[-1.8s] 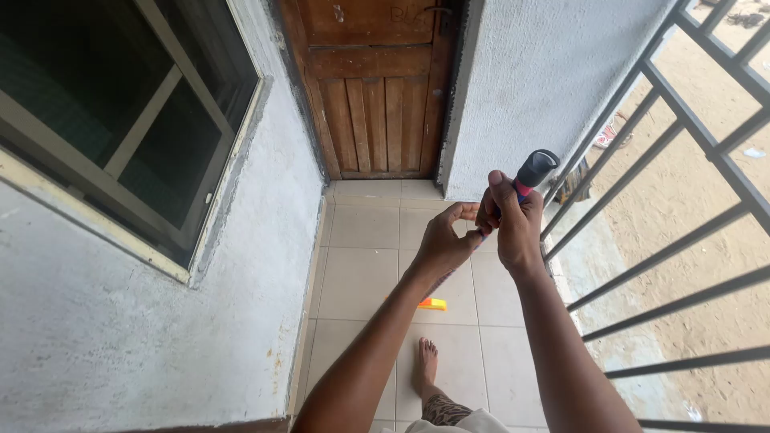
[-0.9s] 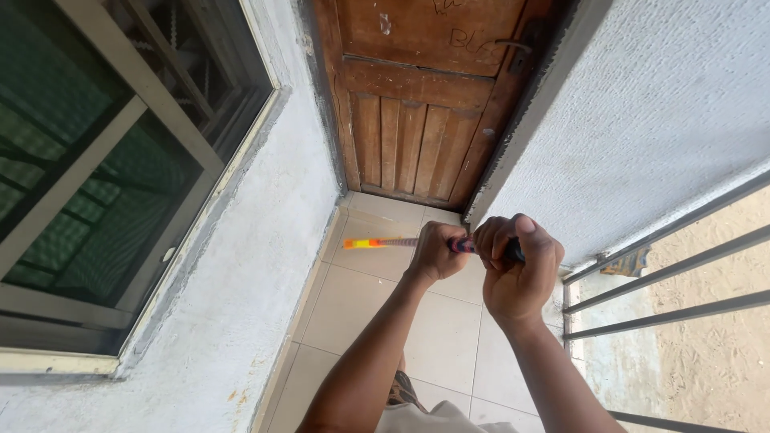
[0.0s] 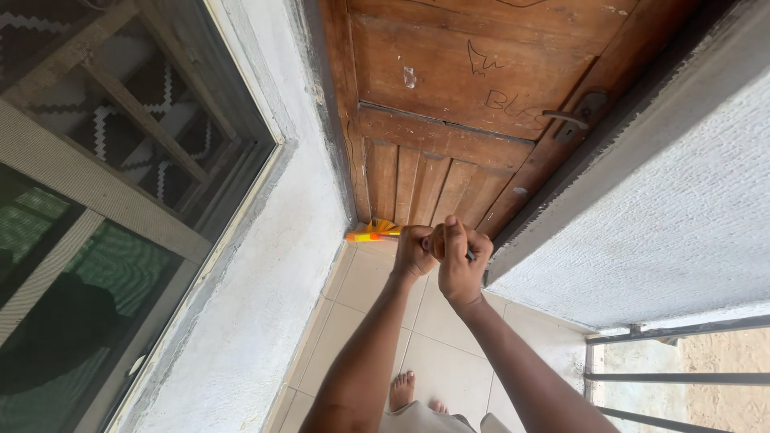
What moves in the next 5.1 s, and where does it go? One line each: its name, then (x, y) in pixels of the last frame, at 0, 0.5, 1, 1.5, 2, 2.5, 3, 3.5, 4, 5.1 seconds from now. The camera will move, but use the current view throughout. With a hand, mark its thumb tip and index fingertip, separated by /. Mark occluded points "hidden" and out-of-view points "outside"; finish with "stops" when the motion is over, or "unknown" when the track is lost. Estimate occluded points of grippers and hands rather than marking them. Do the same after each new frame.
broom with orange-yellow head: (378, 236) (392, 248) (388, 254) (461, 283) (485, 293) (477, 285) (513, 325) (514, 326) (452, 327) (397, 311)
left hand: (441, 238)/(428, 246) (468, 232)/(456, 242) (448, 237)/(443, 240) (530, 260)/(509, 273) (576, 276)/(554, 282) (544, 278)/(535, 281) (601, 309)/(581, 313) (604, 311)/(582, 317) (526, 316)/(505, 315) (471, 272)/(460, 279)
right hand: (452, 219)/(441, 252) (502, 206)/(491, 242) (471, 203)/(461, 230) (556, 211)/(535, 244) (670, 231)/(631, 271) (599, 245)/(577, 274) (684, 254)/(653, 291) (704, 268)/(668, 305) (565, 269)/(540, 294) (482, 219)/(466, 253)

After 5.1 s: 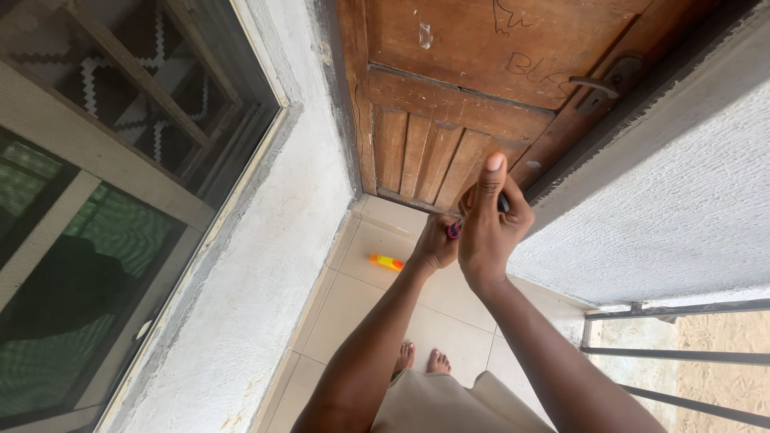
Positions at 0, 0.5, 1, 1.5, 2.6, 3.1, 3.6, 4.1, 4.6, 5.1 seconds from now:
broom with orange-yellow head: (396, 265) (371, 236) (342, 261) (343, 217) (318, 229) (353, 282) (389, 343) (373, 301) (406, 355) (386, 270)
left hand: (473, 228)/(461, 235) (432, 225)/(423, 229) (420, 223)/(412, 232) (413, 204)/(409, 198) (378, 189)/(375, 179) (410, 226)/(402, 238) (463, 276)/(455, 285) (438, 286)/(429, 290) (496, 304)/(486, 316) (458, 271)/(451, 277)
right hand: (490, 166)/(470, 204) (430, 187)/(420, 218) (414, 162)/(402, 209) (385, 172)/(379, 197) (327, 169)/(329, 201) (382, 185)/(388, 226) (492, 275)/(490, 320) (424, 301)/(435, 337) (536, 296)/(540, 346) (498, 286)/(481, 323)

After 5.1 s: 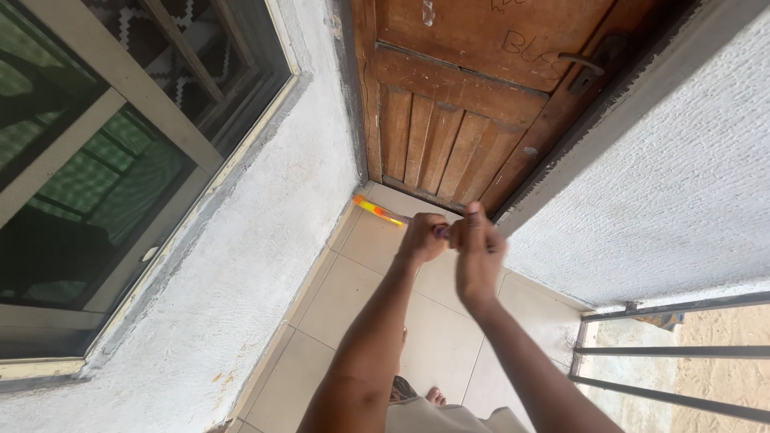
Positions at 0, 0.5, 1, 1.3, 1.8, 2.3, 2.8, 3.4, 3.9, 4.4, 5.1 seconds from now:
broom with orange-yellow head: (383, 213) (364, 253) (444, 198) (433, 199) (394, 178) (361, 215) (362, 224) (410, 254) (392, 231) (375, 228) (351, 210)
left hand: (448, 229)/(442, 234) (444, 244)/(436, 253) (504, 237)/(488, 235) (465, 197)/(473, 212) (407, 183)/(410, 200) (396, 188)/(397, 208) (378, 221)/(381, 237) (469, 248)/(462, 255) (459, 234)/(450, 242) (424, 246)/(416, 251) (417, 212)/(412, 225)
right hand: (477, 206)/(462, 244) (481, 197)/(473, 236) (512, 203)/(494, 234) (439, 187)/(443, 214) (380, 171)/(387, 198) (377, 173)/(389, 211) (370, 226)/(377, 251) (476, 208)/(466, 247) (495, 208)/(482, 245) (415, 239)/(422, 268) (419, 220)/(423, 242)

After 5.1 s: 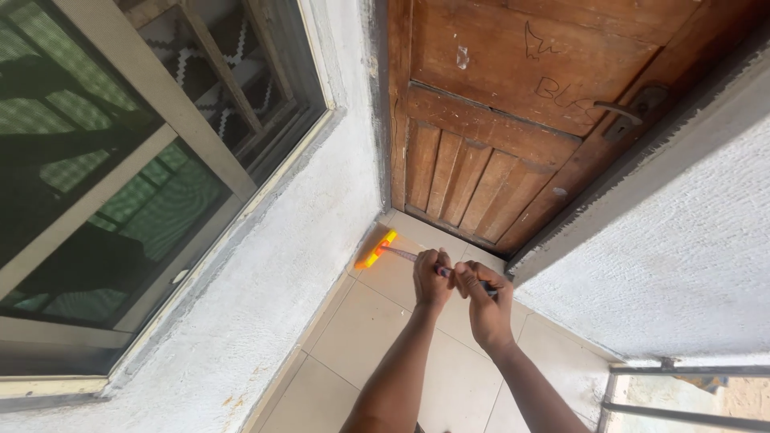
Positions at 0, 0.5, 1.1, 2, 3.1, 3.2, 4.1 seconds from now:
broom with orange-yellow head: (381, 248) (367, 273) (372, 238) (378, 270) (467, 331) (469, 319) (517, 385)
left hand: (447, 254)/(440, 266) (468, 247)/(460, 265) (459, 233)/(449, 254) (489, 267)/(479, 286) (577, 355)/(558, 368) (561, 346)/(544, 358) (622, 404)/(594, 417)
right hand: (455, 268)/(457, 291) (504, 225)/(513, 254) (490, 238)/(493, 267) (542, 277)/(547, 313) (677, 397)/outside (616, 369)/(605, 413) outside

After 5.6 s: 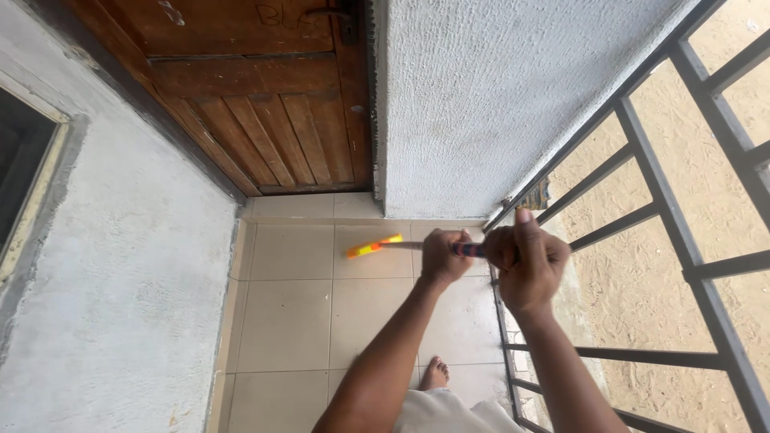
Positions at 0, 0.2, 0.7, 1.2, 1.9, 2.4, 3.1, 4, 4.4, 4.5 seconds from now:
broom with orange-yellow head: (379, 245) (377, 230) (442, 245) (478, 265) (461, 224) (479, 240) (472, 197) (498, 216) (493, 192) (495, 195)
left hand: (470, 231)/(461, 251) (446, 224)/(441, 244) (512, 234)/(498, 252) (580, 247)/(557, 266) (524, 230)/(517, 244) (565, 246)/(549, 262) (541, 210)/(530, 230) (575, 227)/(557, 250) (553, 212)/(538, 229) (555, 215)/(537, 233)
right hand: (529, 220)/(516, 264) (481, 220)/(482, 263) (532, 209)/(531, 249) (687, 205)/(668, 254) (547, 210)/(541, 244) (610, 204)/(604, 245) (590, 199)/(582, 239) (648, 195)/(620, 236) (593, 187)/(573, 224) (591, 188)/(573, 224)

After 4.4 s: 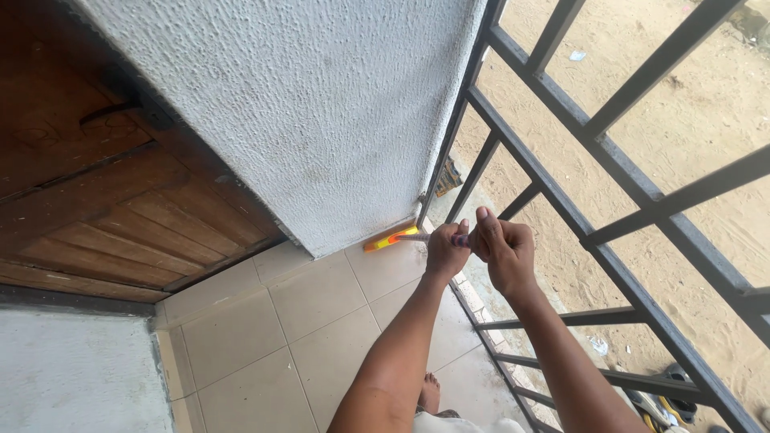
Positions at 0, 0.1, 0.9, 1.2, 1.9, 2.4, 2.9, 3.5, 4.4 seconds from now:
broom with orange-yellow head: (396, 238) (400, 239) (422, 305) (408, 265) (431, 283) (490, 382) outside (477, 386) (409, 404)
left hand: (466, 222)/(460, 242) (468, 223)/(461, 245) (493, 270)/(490, 279) (497, 225)/(487, 248) (486, 271)/(475, 277) (545, 323)/(530, 335) (600, 342)/(583, 350) (520, 348)/(506, 347) (463, 345)/(455, 348)
right hand: (486, 212)/(485, 257) (485, 210)/(486, 254) (510, 215)/(507, 267) (549, 194)/(534, 253) (496, 251)/(495, 295) (595, 306)/(589, 358) outside (562, 372)/(561, 412) outside

